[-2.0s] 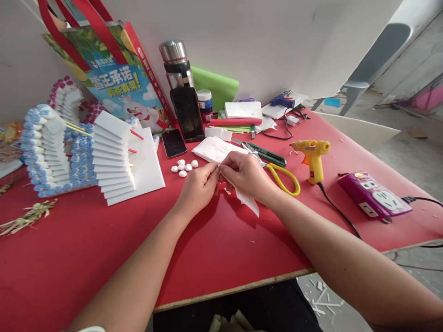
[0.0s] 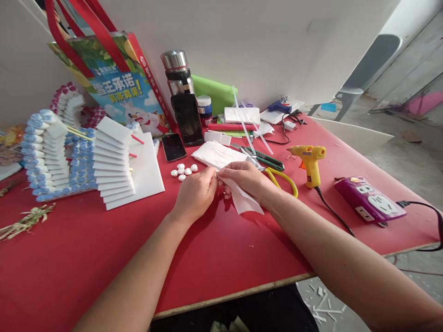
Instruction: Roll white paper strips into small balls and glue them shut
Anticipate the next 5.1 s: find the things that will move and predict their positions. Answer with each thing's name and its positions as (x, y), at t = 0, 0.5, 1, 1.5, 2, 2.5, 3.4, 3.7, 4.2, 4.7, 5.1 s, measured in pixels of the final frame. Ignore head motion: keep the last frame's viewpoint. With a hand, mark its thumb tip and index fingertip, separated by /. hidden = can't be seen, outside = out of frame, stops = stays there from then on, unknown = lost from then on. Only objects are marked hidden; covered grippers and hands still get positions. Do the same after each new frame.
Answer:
left hand: (216, 175)/(215, 185) (214, 174)/(213, 187) (214, 174)/(213, 187) (214, 181)/(216, 188) (221, 172)/(226, 173) (221, 173)/(224, 171) (219, 171)/(223, 167) (220, 172)/(223, 167) (220, 170)/(222, 172) (221, 171)/(222, 169) (221, 170)/(223, 167)

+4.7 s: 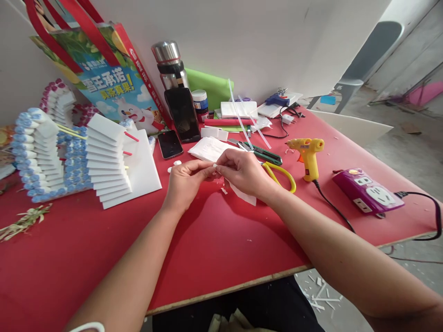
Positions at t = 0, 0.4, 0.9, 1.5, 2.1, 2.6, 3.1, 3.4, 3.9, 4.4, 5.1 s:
white tissue paper strip: (239, 192) (237, 187) (231, 178) (219, 166) (232, 187) (231, 190) (232, 183) (236, 182) (235, 190) (234, 187) (234, 185)
right hand: (220, 169)/(221, 172) (218, 165)/(222, 169) (215, 163)/(219, 160) (216, 169)/(211, 165) (217, 167)/(221, 173) (218, 168)/(221, 177) (218, 159)/(217, 167) (214, 164)/(218, 170) (220, 167)/(223, 170) (220, 165)/(221, 169) (216, 167)/(219, 171)

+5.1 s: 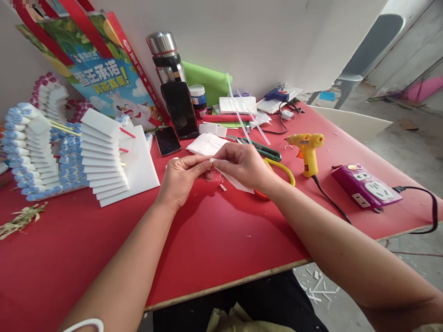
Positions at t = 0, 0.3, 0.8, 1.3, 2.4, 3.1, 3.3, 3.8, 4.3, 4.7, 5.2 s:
white tissue paper strip: (233, 181) (233, 177) (226, 174) (232, 179) (232, 182) (232, 181) (231, 179) (231, 178) (230, 173) (218, 161) (232, 175)
left hand: (214, 163)/(214, 159) (213, 161)/(213, 158) (217, 161)/(214, 164) (215, 163)/(215, 162) (214, 160)/(214, 158) (214, 161)/(214, 160) (213, 161)/(215, 159) (216, 166)/(216, 161) (217, 163)/(216, 161) (216, 163)/(212, 164) (220, 168)/(218, 170)
right hand: (215, 163)/(218, 167) (214, 159)/(220, 163) (218, 168)/(214, 172) (218, 160)/(215, 168) (218, 162)/(217, 166) (216, 160)/(218, 165) (216, 161)/(218, 165) (214, 165)/(217, 169) (214, 162)/(219, 160) (222, 167)/(216, 171) (221, 143)/(217, 161)

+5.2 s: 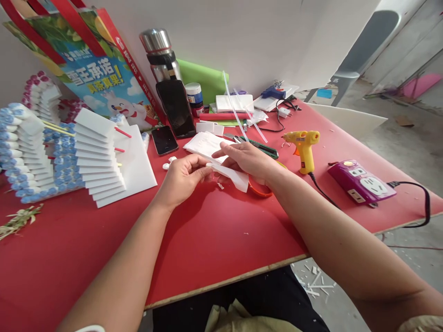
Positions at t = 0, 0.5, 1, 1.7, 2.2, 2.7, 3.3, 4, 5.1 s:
white tissue paper strip: (229, 173) (230, 174) (216, 162) (216, 167) (217, 161) (220, 159) (223, 168) (219, 160) (219, 161)
left hand: (217, 167)/(215, 169) (215, 165)/(211, 167) (217, 164)/(211, 164) (219, 172)/(216, 168) (214, 159)/(218, 159) (214, 161)/(212, 160) (213, 163)/(214, 161) (212, 158)/(212, 159) (216, 163)/(212, 158)
right hand: (218, 142)/(214, 159) (210, 164)/(208, 175) (215, 164)/(216, 170) (215, 169)/(214, 174) (213, 161)/(219, 167) (211, 161)/(219, 166) (213, 156)/(213, 164) (218, 160)/(221, 165) (217, 164)/(215, 168)

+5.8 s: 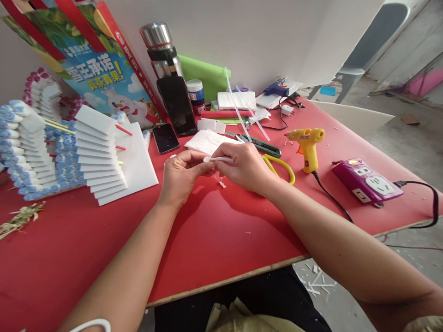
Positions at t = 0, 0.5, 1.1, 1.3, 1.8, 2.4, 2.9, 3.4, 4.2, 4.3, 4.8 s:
left hand: (217, 162)/(211, 159) (214, 162)/(210, 157) (214, 160)/(208, 158) (211, 159)/(205, 158) (214, 160)/(205, 160) (215, 163)/(211, 157) (217, 165)/(211, 162) (223, 167)/(221, 160) (222, 165)/(221, 161) (220, 163)/(221, 159) (218, 159)/(221, 157)
right hand: (218, 163)/(214, 167) (215, 150)/(209, 154) (209, 162)/(212, 160) (212, 160)/(214, 160) (216, 162)/(215, 165) (214, 162)/(214, 165) (214, 163)/(212, 166) (218, 164)/(218, 170) stops

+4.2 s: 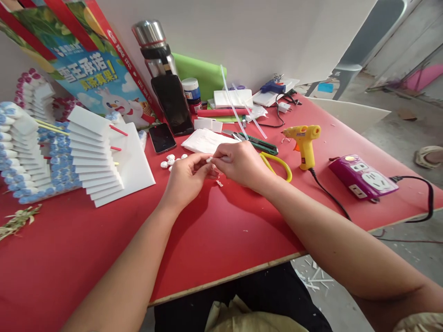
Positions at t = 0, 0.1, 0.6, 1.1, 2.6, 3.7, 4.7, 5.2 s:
left hand: (218, 164)/(218, 160) (217, 162)/(217, 158) (214, 158)/(218, 156) (211, 157)/(216, 155) (214, 158)/(212, 155) (210, 158)/(210, 154) stops
right hand: (217, 161)/(218, 166) (217, 160)/(218, 165) (215, 160)/(215, 165) (215, 138)/(215, 155) (218, 161)/(219, 166) (209, 158)/(216, 160) (206, 163)/(212, 167) (211, 152)/(204, 155)

